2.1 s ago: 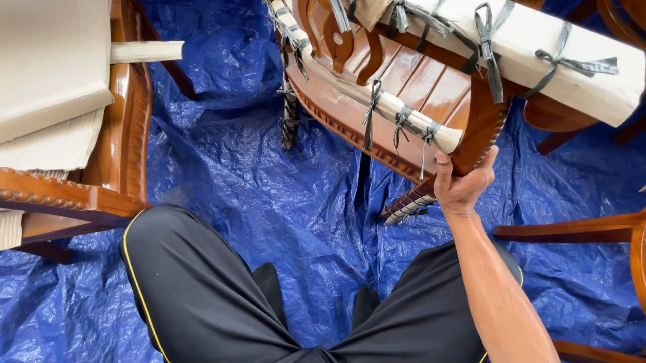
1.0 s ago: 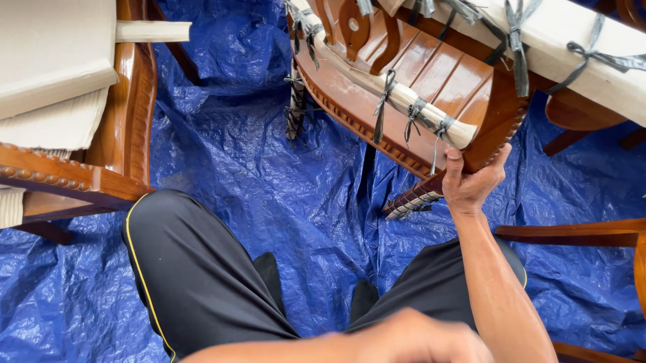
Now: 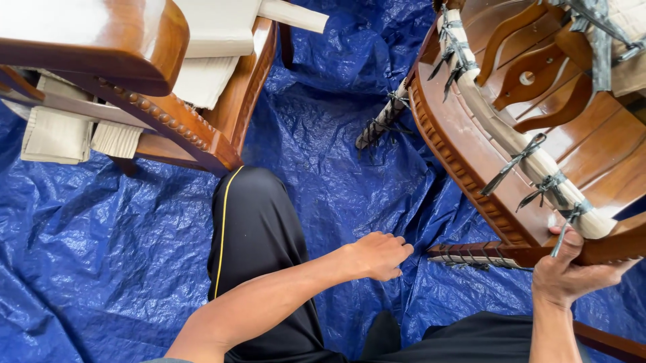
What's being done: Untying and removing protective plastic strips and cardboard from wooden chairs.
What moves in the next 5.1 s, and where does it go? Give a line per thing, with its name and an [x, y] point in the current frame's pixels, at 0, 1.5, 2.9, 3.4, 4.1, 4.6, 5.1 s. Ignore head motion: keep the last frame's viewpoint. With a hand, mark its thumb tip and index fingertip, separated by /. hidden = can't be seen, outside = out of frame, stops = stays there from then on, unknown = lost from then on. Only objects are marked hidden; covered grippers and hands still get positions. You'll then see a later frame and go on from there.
wooden armchair with tied cardboard padding: [555, 136] [585, 147] [594, 150] [617, 148] [547, 131] [506, 140] [473, 104]
long corrugated cardboard strip: [116, 139] [116, 139] [116, 139] [116, 139] [116, 139] [116, 139] [155, 143]
left hand: [396, 273]/[404, 253] [396, 275]/[401, 254] [394, 274]/[399, 255] [445, 182]/[444, 146] [431, 117]/[401, 77] [347, 168]/[348, 147] [169, 171]/[145, 151]
right hand: [568, 241]/[614, 230] [575, 243]/[629, 234] [573, 240]/[630, 235] [582, 243]/[601, 230] [533, 221]/[562, 213] [529, 218]/[564, 205] [517, 200]/[551, 197]

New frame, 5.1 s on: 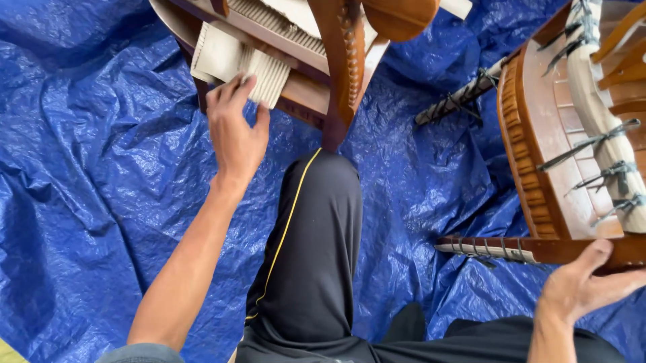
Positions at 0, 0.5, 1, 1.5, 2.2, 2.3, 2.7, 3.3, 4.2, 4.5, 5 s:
wooden armchair with tied cardboard padding: [601, 141] [545, 189] stops
long corrugated cardboard strip: [264, 77] [302, 151] [331, 193] [447, 229] [499, 126] [472, 70] [415, 99] [415, 132] [437, 136] [461, 158] [423, 110]
short folded cardboard piece: [217, 52] [217, 52] [217, 31] [303, 144] [292, 119] [294, 108] [304, 134] [355, 181] [418, 213] [411, 233] [378, 170]
long corrugated cardboard strip: hidden hidden hidden [326, 156] [314, 152] [315, 146] [326, 164] [356, 137] stops
short corrugated cardboard piece: hidden hidden hidden hidden hidden hidden hidden [275, 66] hidden hidden [285, 77]
left hand: [263, 109]/[252, 81] [309, 254]/[300, 219] [216, 61]/[178, 50] [296, 199]/[290, 174] [310, 164]/[270, 106] [304, 152]/[270, 105] [287, 162]/[279, 152] [320, 222]/[316, 218] [319, 116]/[307, 80] [311, 50]/[292, 43] [295, 101]/[284, 101]
right hand: [594, 257]/[632, 266] [360, 222]/[354, 205] [399, 279]/[398, 257] [462, 320]/[470, 306] [475, 206]/[500, 189] [477, 103]/[497, 72] [407, 161]/[405, 145] [379, 236]/[382, 215] [400, 243]/[411, 227] [383, 251]/[394, 233] [359, 190]/[366, 169]

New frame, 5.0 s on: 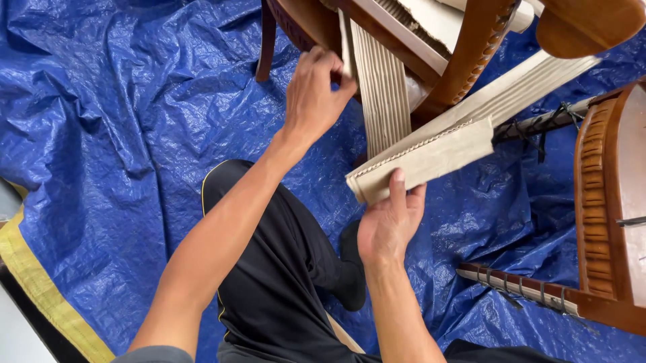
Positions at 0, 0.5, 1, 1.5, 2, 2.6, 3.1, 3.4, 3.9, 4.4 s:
long corrugated cardboard strip: [485, 109] [477, 132] [520, 174] [596, 98] [394, 26] [432, 46] stops
short folded cardboard piece: [424, 159] [423, 183] [444, 187] hidden hidden hidden hidden hidden hidden hidden
short corrugated cardboard piece: [346, 45] [334, 102] [304, 82] [364, 87] [361, 83] [533, 300] outside outside outside outside
left hand: [350, 80]/[339, 79] [323, 136]/[315, 143] [286, 119]/[290, 126] [352, 123]/[351, 129] [348, 106]/[349, 105] [455, 320]/[466, 311] outside outside outside outside
right hand: [400, 177]/[410, 159] [406, 184]/[409, 170] [425, 179]/[431, 166] [516, 44]/[537, 23] [466, 52]/[480, 31] [508, 326]/[482, 289] outside outside outside outside

